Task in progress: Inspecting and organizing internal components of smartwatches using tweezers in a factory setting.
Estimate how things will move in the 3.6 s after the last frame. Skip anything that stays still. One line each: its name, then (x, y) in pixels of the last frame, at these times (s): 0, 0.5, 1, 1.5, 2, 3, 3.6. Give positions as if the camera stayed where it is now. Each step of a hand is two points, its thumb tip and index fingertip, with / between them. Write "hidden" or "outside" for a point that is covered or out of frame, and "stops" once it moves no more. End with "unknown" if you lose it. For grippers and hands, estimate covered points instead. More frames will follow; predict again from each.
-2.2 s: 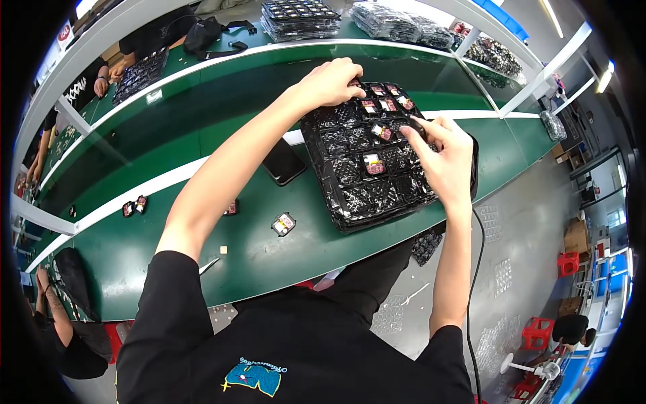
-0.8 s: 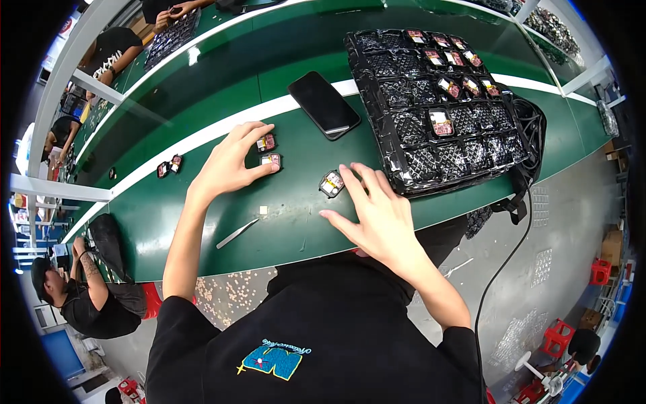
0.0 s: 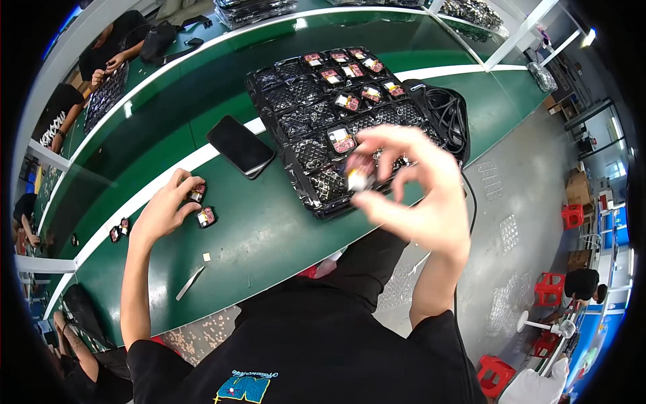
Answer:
open black smartwatch case: (359, 172) (414, 111) (412, 112) (412, 112) (412, 112) (412, 112) hidden
open black smartwatch case: (197, 192) (230, 136) (388, 111) (394, 114) (394, 114) (394, 114) hidden
open black smartwatch case: (206, 216) (206, 216) (207, 217) (209, 217) (215, 238) (423, 138) (394, 146)
open black smartwatch case: (75, 239) (75, 239) (75, 239) (75, 239) (75, 239) hidden (148, 234)
left hand: (196, 208)/(201, 184) (240, 154)/(233, 121) (401, 128)/(393, 90) (132, 183)/(116, 176) (115, 207)/(109, 202) (77, 209)/(69, 203) (191, 231)/(185, 198)
right hand: (362, 202)/(358, 139) (426, 128)/(417, 96) (330, 279)/(322, 261) (215, 230)/(205, 209) (222, 245)/(215, 233) (436, 160)/(436, 133) (210, 287)/(194, 276)

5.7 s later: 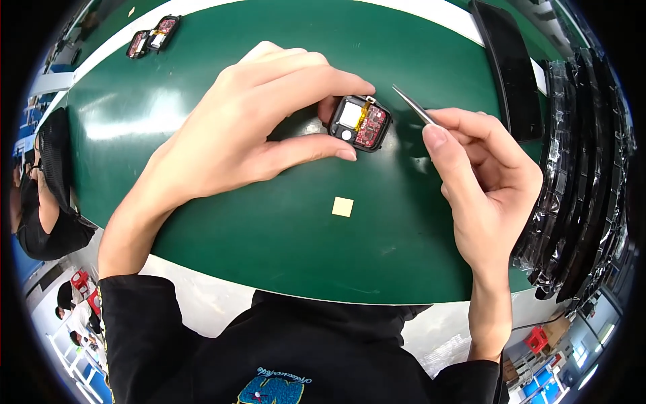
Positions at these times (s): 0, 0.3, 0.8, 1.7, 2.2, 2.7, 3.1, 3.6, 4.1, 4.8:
open black smartwatch case: (360, 123) (356, 134) (353, 132) (353, 122) (342, 130) (341, 137) (341, 135) (342, 134) hidden (595, 267)
metal tweezers: (426, 117) (416, 145) (404, 147) (414, 148) (410, 151) (402, 157) (400, 164) (450, 146) (441, 144) (432, 141)
left hand: (331, 162)/(363, 93) (331, 172)/(355, 106) (325, 171)/(348, 103) (318, 151)/(348, 95) (313, 174)/(336, 99) (321, 186)/(346, 116) (321, 178)/(341, 114) (325, 165)/(354, 112) (570, 271)/(626, 179) (595, 272)/(607, 264)
right hand: (426, 131)/(426, 120) (419, 153)/(418, 146) (408, 150)/(407, 145) (408, 144)/(408, 120) (410, 156)/(405, 136) (401, 157)/(398, 140) (400, 158)/(395, 142) (420, 130)/(424, 118) (415, 123)/(413, 115) (390, 117)/(394, 122)

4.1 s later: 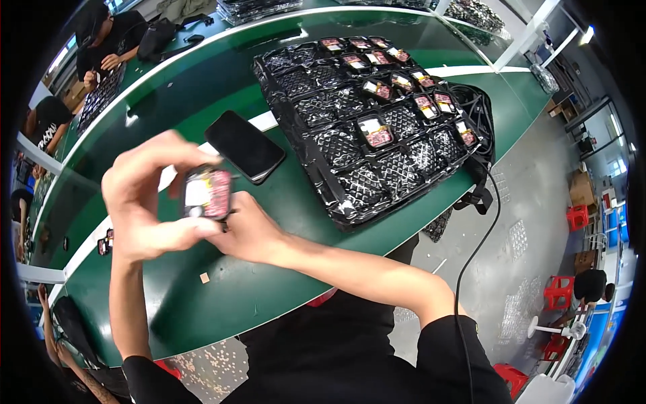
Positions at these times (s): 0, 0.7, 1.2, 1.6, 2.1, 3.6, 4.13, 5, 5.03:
open black smartwatch case: (207, 195) (458, 142) hidden hidden hidden hidden hidden hidden hidden
open black smartwatch case: (110, 239) hidden hidden (115, 239) (189, 249) (191, 251) (191, 258) stops
metal tweezers: (206, 226) (204, 228) (213, 224) (218, 220) (212, 217) (214, 239) (217, 240) stops
left hand: (213, 227)/(206, 157) (429, 146)/(445, 121) (149, 210)/(142, 189) (124, 245)/(114, 226) (199, 265)/(190, 229) (197, 273)/(186, 240) (192, 282)/(184, 245) stops
right hand: (205, 226)/(207, 222) (197, 232)/(204, 231) (209, 228)/(208, 221) (213, 226)/(212, 219) (212, 223)/(209, 216) (219, 241)/(204, 234) (220, 243)/(212, 238) stops

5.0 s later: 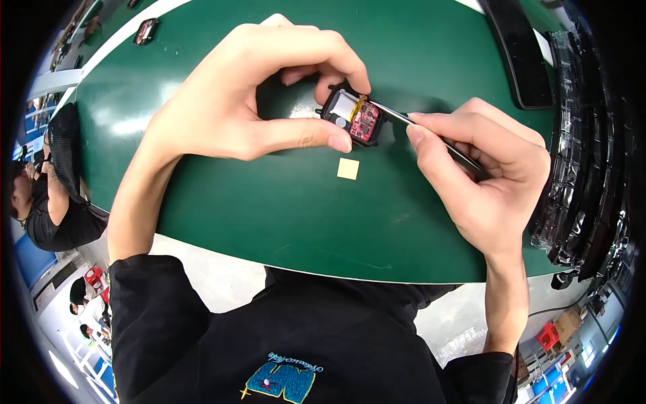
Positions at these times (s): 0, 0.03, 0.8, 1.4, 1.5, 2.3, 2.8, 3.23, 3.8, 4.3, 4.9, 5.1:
open black smartwatch case: (352, 115) (353, 114) (514, 104) (624, 221) stops
open black smartwatch case: (107, 23) (107, 23) (107, 23) (107, 23) (107, 23) outside (363, 93) (368, 115) (368, 110) (371, 106) (356, 117) (356, 117)
metal tweezers: (422, 129) (424, 127) (441, 111) (417, 98) (422, 96) (444, 97) (457, 80) (437, 123) (429, 125) (427, 122) (423, 131) (422, 130)
left hand: (326, 148)/(356, 90) (326, 148)/(358, 90) (505, 158)/(550, 67) unknown
right hand: (424, 135)/(419, 118) (426, 132)/(421, 115) (428, 96)/(426, 94) (407, 94)/(404, 91) (409, 95)/(408, 85) (437, 97)/(433, 86) (458, 93)/(452, 81) (438, 129)/(434, 118) (430, 130)/(427, 117) (427, 126)/(426, 102) (424, 139)/(417, 120) (422, 138)/(416, 119)

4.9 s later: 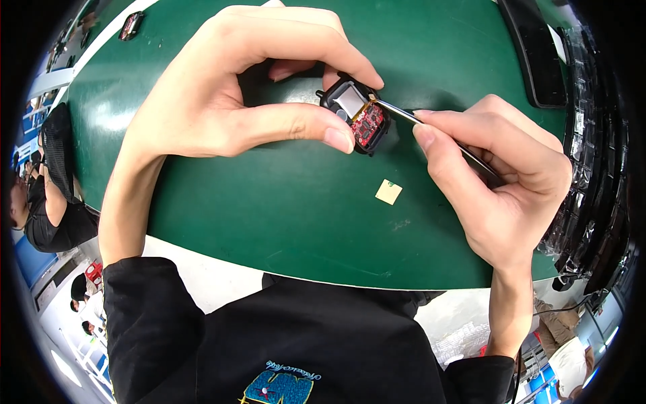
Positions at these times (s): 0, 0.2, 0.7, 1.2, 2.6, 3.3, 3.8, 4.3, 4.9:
open black smartwatch case: (355, 113) (355, 114) (353, 114) (355, 116) (366, 92) (616, 268) (614, 273) (614, 273) hidden
open black smartwatch case: (131, 25) (131, 25) (131, 25) (131, 25) (131, 25) (131, 25) (131, 25) (146, 24) (361, 65)
metal tweezers: (430, 129) (429, 129) (426, 130) (425, 129) (443, 97) (436, 89) (438, 101) (448, 102) (460, 86)
left hand: (324, 166)/(353, 80) (329, 165)/(356, 81) (328, 161)/(355, 87) (330, 165)/(355, 85) (343, 129)/(358, 52) (604, 277)/(620, 259) outside (162, 24)/(146, 9) (354, 117)/(372, 6)
right hand: (431, 139)/(424, 117) (429, 137)/(422, 116) (425, 140)/(418, 115) (425, 138)/(417, 117) (427, 90)/(427, 75) (429, 89)/(427, 90) (433, 101)/(428, 87) (433, 100)/(432, 86) (459, 96)/(455, 78)

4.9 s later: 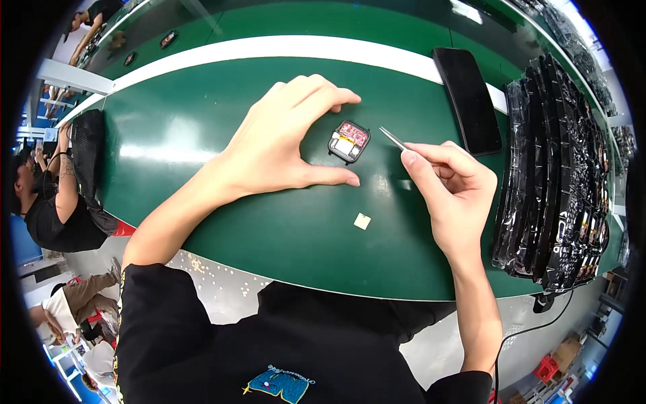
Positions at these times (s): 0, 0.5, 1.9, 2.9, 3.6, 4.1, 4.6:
open black smartwatch case: (348, 141) (349, 139) (352, 160) (344, 166) (343, 168) (346, 167) (378, 123)
metal tweezers: (408, 151) (406, 152) (394, 175) (389, 174) (387, 177) (407, 165) (394, 162)
left hand: (343, 175)/(357, 103) (332, 162)/(351, 122) (326, 182)/(348, 140) (326, 188)/(347, 145) (328, 194)/(348, 152) (329, 191)/(355, 150) (371, 156)/(385, 102)
right hand: (407, 158)/(405, 147) (406, 163)/(406, 150) (391, 175)/(388, 157) (388, 179)/(384, 169) (387, 182)/(382, 170) (402, 164)/(403, 157) (383, 156)/(383, 145)

